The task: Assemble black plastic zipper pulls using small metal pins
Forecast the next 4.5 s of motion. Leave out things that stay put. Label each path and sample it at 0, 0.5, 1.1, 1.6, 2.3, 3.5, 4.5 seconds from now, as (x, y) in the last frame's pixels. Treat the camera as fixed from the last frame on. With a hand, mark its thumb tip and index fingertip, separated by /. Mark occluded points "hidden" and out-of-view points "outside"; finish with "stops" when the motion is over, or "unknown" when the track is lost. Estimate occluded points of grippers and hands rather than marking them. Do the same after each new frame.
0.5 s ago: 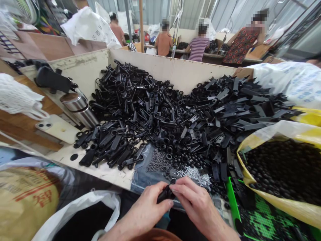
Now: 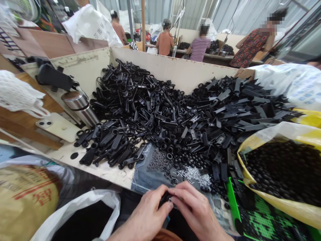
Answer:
black plastic zipper pull with ring end: (165, 198) (165, 189) (155, 190) (157, 185) (155, 209) (154, 185) (153, 190)
thin metal pin tool: hidden hidden hidden hidden hidden (177, 191) (174, 197)
left hand: (168, 204)/(171, 197) (158, 195)/(167, 184) (163, 199)/(156, 185) (161, 190)/(153, 183) (161, 210)/(163, 208) (166, 183)/(162, 188) (165, 191)/(161, 197)
right hand: (175, 196)/(168, 192) (171, 191)/(166, 185) (160, 179)/(154, 181) (159, 184)/(155, 177) (163, 211)/(159, 193) (172, 190)/(168, 191) (165, 196)/(165, 201)

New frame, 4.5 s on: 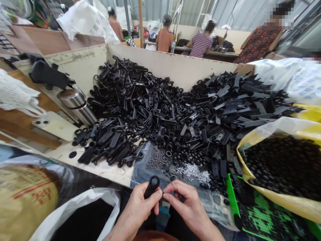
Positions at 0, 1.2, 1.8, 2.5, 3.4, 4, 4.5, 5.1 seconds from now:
black plastic zipper pull with ring end: (151, 187) (157, 186) (157, 188) (158, 187) (156, 187) (153, 185) stops
thin metal pin tool: (173, 194) hidden hidden (169, 191) (163, 190) (160, 190) stops
left hand: (164, 188)/(160, 195) (164, 187)/(165, 187) (162, 198)/(160, 184) (162, 198)/(159, 183) (159, 189)/(160, 188) (156, 184)/(157, 183) (156, 185)/(157, 183) (160, 184)/(158, 186)
right hand: (164, 194)/(164, 198) (169, 186)/(170, 189) (163, 189)/(161, 190) (162, 187)/(162, 195) (163, 192)/(156, 195) (169, 196)/(158, 187) (168, 196)/(158, 189) (169, 201)/(158, 187)

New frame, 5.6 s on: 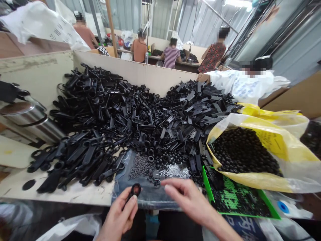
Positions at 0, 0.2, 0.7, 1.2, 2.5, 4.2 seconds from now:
black plastic zipper pull with ring end: (133, 194) (134, 190) (130, 190) (124, 191) (136, 185) (144, 198)
flat black plastic cover piece: hidden hidden hidden (181, 146) (148, 193) hidden
thin metal pin tool: (170, 158) (177, 145) (169, 134) hidden hidden hidden
right hand: (166, 185)/(160, 185) (177, 147)/(172, 149) (169, 139)/(169, 139) (186, 143)/(188, 154) (153, 192)/(155, 213) (143, 197)/(147, 204)

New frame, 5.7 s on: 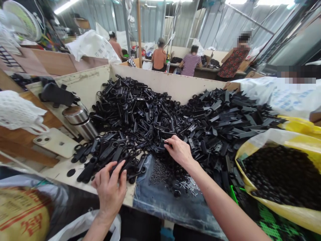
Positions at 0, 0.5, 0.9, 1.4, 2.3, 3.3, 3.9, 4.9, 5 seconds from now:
black plastic zipper pull with ring end: hidden hidden (183, 162) (179, 169) (170, 190) (164, 210) (167, 215) (163, 219) (161, 220)
thin metal pin tool: (166, 141) (158, 144) (190, 165) (170, 166) hidden hidden (179, 218) (181, 209) (180, 208)
left hand: (124, 169)/(124, 162) (141, 168)/(146, 163) (166, 152)/(170, 152) (165, 150)/(169, 150) (175, 175)/(172, 172) (168, 220)/(170, 203) (165, 226)/(173, 220) (157, 225)/(163, 205) (161, 230)/(162, 210)
right hand: (166, 145)/(165, 144) (161, 148)/(159, 147) (194, 168)/(187, 163) (172, 169)/(171, 171) (189, 184)/(184, 174) (173, 213)/(167, 204) (172, 218)/(170, 211) (168, 215)/(164, 205) (168, 215)/(164, 208)

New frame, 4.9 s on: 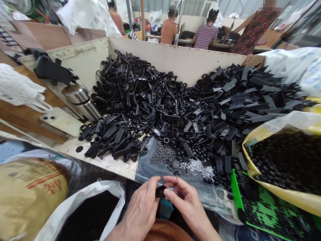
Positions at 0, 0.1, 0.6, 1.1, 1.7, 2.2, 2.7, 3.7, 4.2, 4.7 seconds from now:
black plastic zipper pull with ring end: (160, 191) (159, 192) (160, 192) (160, 193) (164, 168) (165, 166) (156, 167) (148, 171) (152, 174) (155, 176)
thin metal pin tool: (178, 184) (176, 184) hidden hidden hidden hidden (170, 164) hidden hidden (178, 175)
left hand: (155, 195)/(161, 180) (158, 199)/(161, 184) (169, 198)/(168, 191) (165, 196)/(165, 190) (163, 169)/(163, 173) (161, 168)/(164, 170) (161, 166)/(161, 171) (159, 170)/(158, 177) (165, 172)/(163, 180) (167, 174)/(164, 181)
right hand: (165, 188)/(162, 180) (165, 188)/(162, 182) (167, 185)/(161, 180) (164, 191)/(159, 182) (189, 168)/(185, 170) (178, 168)/(175, 172) (172, 168)/(171, 172) (165, 166)/(164, 170) (166, 172)/(165, 176) (167, 175)/(165, 180)

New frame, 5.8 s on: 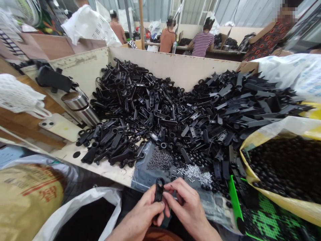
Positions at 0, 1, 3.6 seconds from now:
black plastic zipper pull with ring end: (159, 191) (156, 186) (149, 182)
left hand: (167, 206)/(169, 195) (158, 191)/(160, 187) (152, 180)/(149, 176)
right hand: (167, 192)/(164, 190) (164, 194)/(157, 189) (169, 199)/(161, 190)

